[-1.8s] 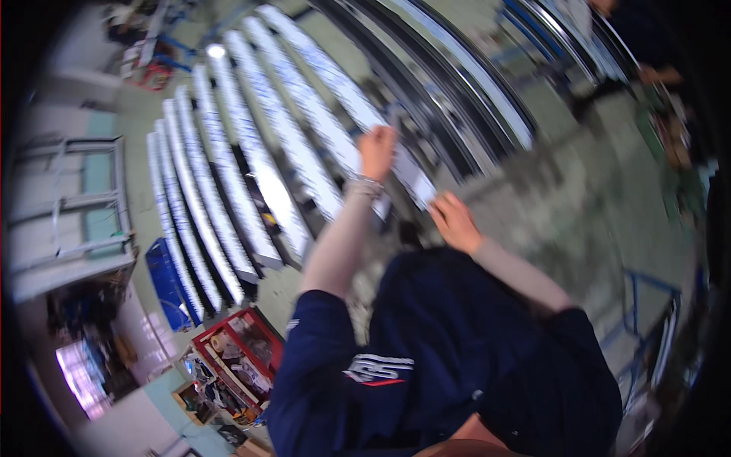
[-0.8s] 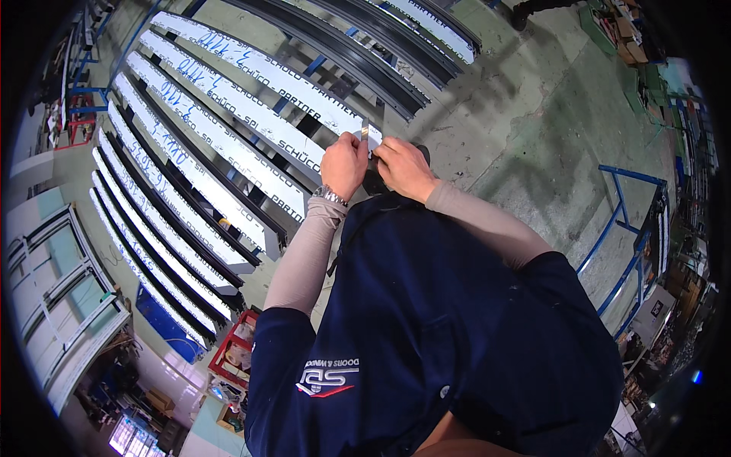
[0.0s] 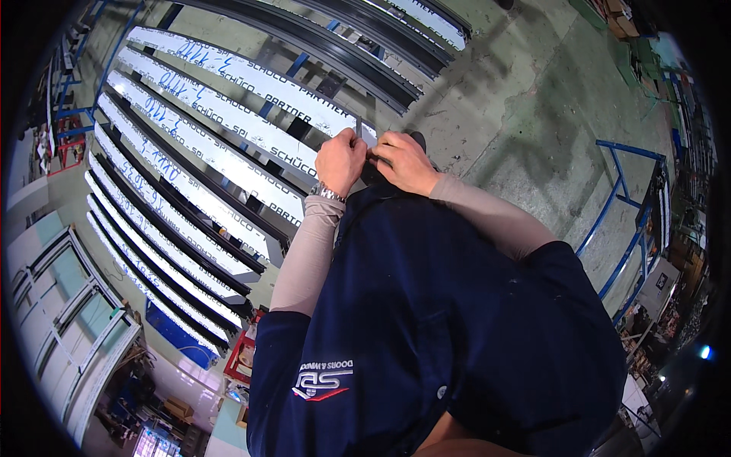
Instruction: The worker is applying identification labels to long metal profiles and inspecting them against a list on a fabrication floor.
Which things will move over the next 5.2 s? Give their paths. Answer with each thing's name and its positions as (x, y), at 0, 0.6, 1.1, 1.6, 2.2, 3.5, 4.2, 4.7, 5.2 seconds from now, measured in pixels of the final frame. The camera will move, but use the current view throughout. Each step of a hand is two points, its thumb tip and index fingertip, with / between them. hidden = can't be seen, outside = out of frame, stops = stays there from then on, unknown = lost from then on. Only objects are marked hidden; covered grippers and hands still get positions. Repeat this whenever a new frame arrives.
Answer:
flat metal blade with a handful of small fasteners: (359, 129) (360, 130) (319, 133) (284, 142) (298, 169) (360, 45) (359, 36) stops
long dark metal profile with white film: (306, 38) (306, 38) (306, 38) (306, 38) (265, 33) (276, 46) (282, 52) stops
left hand: (358, 141)/(354, 143) (360, 142)/(354, 145) (305, 127)/(319, 128) (276, 141)/(289, 144) (282, 163)/(300, 167) (361, 47)/(363, 55) (364, 43)/(364, 51) stops
right hand: (377, 161)/(380, 156) (373, 133)/(375, 130) (401, 104)/(400, 103) (391, 86)/(404, 59) (371, 109)/(385, 78) (409, 121)/(408, 117) (410, 121)/(414, 120) (415, 121)/(415, 117) (416, 101)/(417, 91)

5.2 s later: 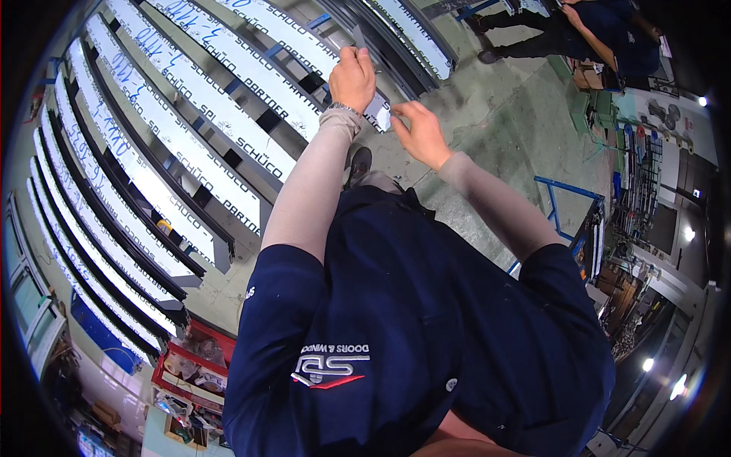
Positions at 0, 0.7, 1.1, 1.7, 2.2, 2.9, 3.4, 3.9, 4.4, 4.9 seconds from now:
flat metal blade with a handful of small fasteners: (359, 38) (314, 17) (314, 20) (320, 17) (322, 14) hidden hidden hidden hidden hidden
long dark metal profile with white film: (290, 34) (264, 13) (279, 18) (279, 24) (279, 28) (279, 29) (278, 29) (283, 30) (280, 30) (286, 33)
left hand: (364, 49)/(358, 55) (321, 29)/(316, 34) (321, 25)/(314, 30) (328, 20)/(319, 27) stops
right hand: (393, 119)/(395, 109) (380, 120)/(379, 134) (379, 121)/(378, 135) (386, 139)/(388, 138) (392, 139)/(392, 135) (389, 135)/(388, 128) (389, 139)/(390, 135) (389, 133)/(387, 127) (387, 137)/(388, 133) (392, 132)/(388, 122)

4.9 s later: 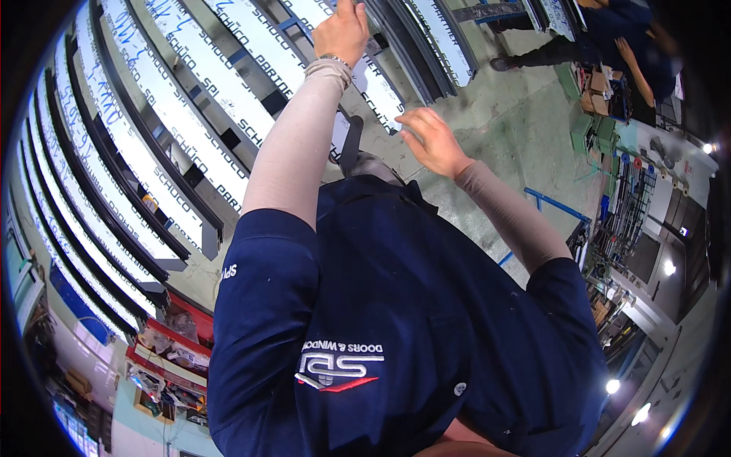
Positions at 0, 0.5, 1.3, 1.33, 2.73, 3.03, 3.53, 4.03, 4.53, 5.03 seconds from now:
flat metal blade with a handful of small fasteners: hidden hidden (385, 93) (384, 95) (382, 104) (380, 108) (365, 115) (321, 109) (323, 74) (371, 17)
small dark fastener pin: hidden hidden hidden hidden hidden hidden (394, 146) (386, 152) (389, 138) (377, 127)
left hand: (360, 7)/(350, 11) (362, 7)/(349, 9) (384, 100)/(374, 104) (383, 103)/(373, 106) (380, 117)/(369, 116) (379, 122)/(367, 119) (353, 107)/(370, 115) (309, 104)/(320, 114) (319, 73)/(332, 83) (384, 24)/(372, 24)
right hand: (402, 134)/(400, 123) (406, 127)/(404, 121) (392, 136)/(391, 129) (391, 136)/(390, 129) (395, 124)/(392, 120) (481, 24)/(480, 25) (399, 146)/(404, 139) (390, 157)/(386, 151) (389, 141)/(386, 137) (379, 131)/(375, 135)

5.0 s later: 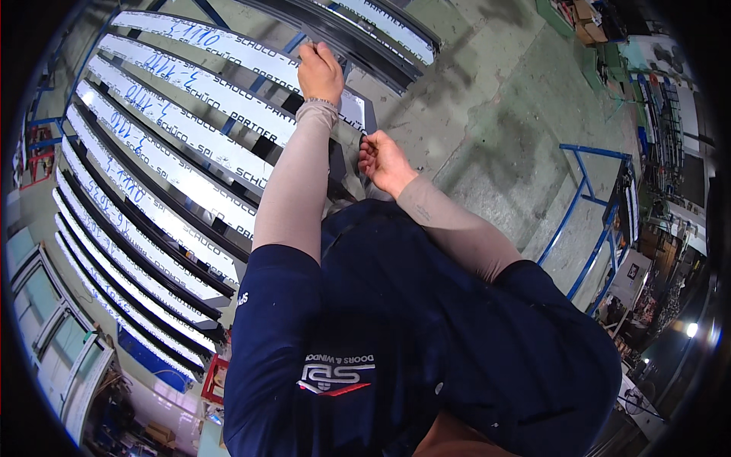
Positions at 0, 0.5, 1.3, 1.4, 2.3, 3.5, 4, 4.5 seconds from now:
right hand: (367, 137)/(365, 142) (380, 151)/(382, 140) (378, 143)/(373, 130) (379, 144)/(374, 130) (369, 142)/(373, 132) (372, 142)/(375, 134) (378, 151)/(383, 144) (366, 143)/(364, 151)

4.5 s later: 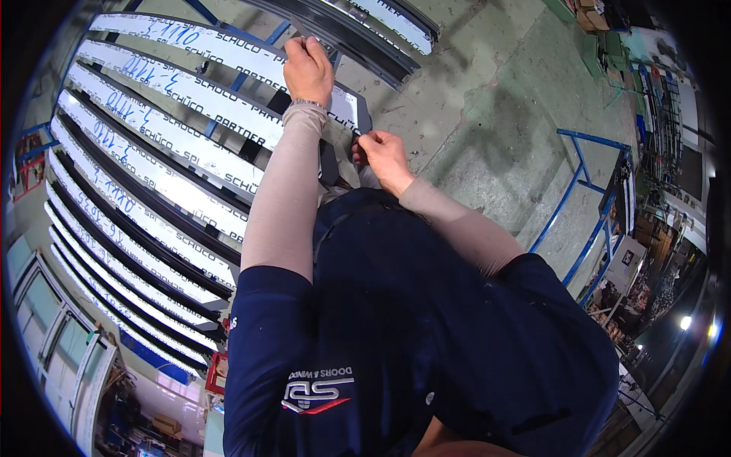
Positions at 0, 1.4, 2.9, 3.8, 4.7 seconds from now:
flat metal blade with a handful of small fasteners: (300, 39) (301, 40) (319, 57) (356, 115) (328, 108)
long dark metal profile with white film: (238, 54) (235, 55) (205, 50) stops
left hand: (313, 38)/(305, 43) (312, 39)/(304, 45) (317, 61)/(312, 67) (353, 125)/(344, 127) (314, 105)/(338, 104)
right hand: (359, 137)/(357, 145) (356, 143)/(351, 146) (363, 145)/(363, 130) (360, 137)/(363, 132) (356, 140)/(354, 132)

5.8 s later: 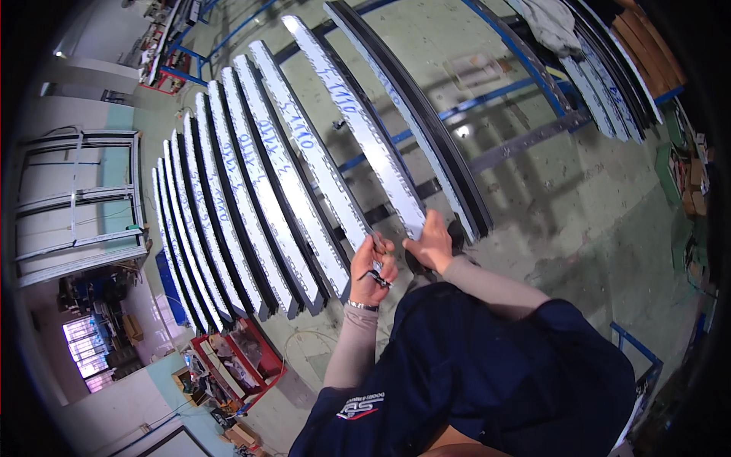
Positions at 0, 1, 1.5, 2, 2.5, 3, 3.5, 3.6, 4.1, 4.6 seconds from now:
flat metal blade with a handful of small fasteners: (377, 265) (394, 224) (413, 235) (419, 236) (421, 232) (394, 234) (360, 223) (364, 231) (432, 196) (491, 144)
long dark metal profile with white film: (361, 123) (363, 158) (366, 155) (366, 148) (365, 142) stops
long dark metal profile with white film: (417, 112) (417, 112) (417, 112) (417, 112) (417, 112) (417, 112) (423, 114) (425, 111) (441, 110) (443, 121)
left hand: (364, 236)/(378, 238) (396, 235)/(395, 245) (409, 242)/(406, 240) (415, 243)/(409, 242) (414, 244)/(407, 243) (381, 215)/(391, 221) (350, 210)/(360, 220) (349, 220)/(359, 229) (427, 194)/(439, 201) (492, 149)/(488, 153)
right hand: (408, 240)/(426, 215) (425, 265)/(424, 254) (422, 259)/(422, 252) (417, 262)/(420, 259) (432, 238)/(433, 235) (429, 245)/(433, 242) (467, 217)/(497, 200) (463, 220)/(495, 203) (492, 203)/(493, 204) (502, 244)/(504, 237)

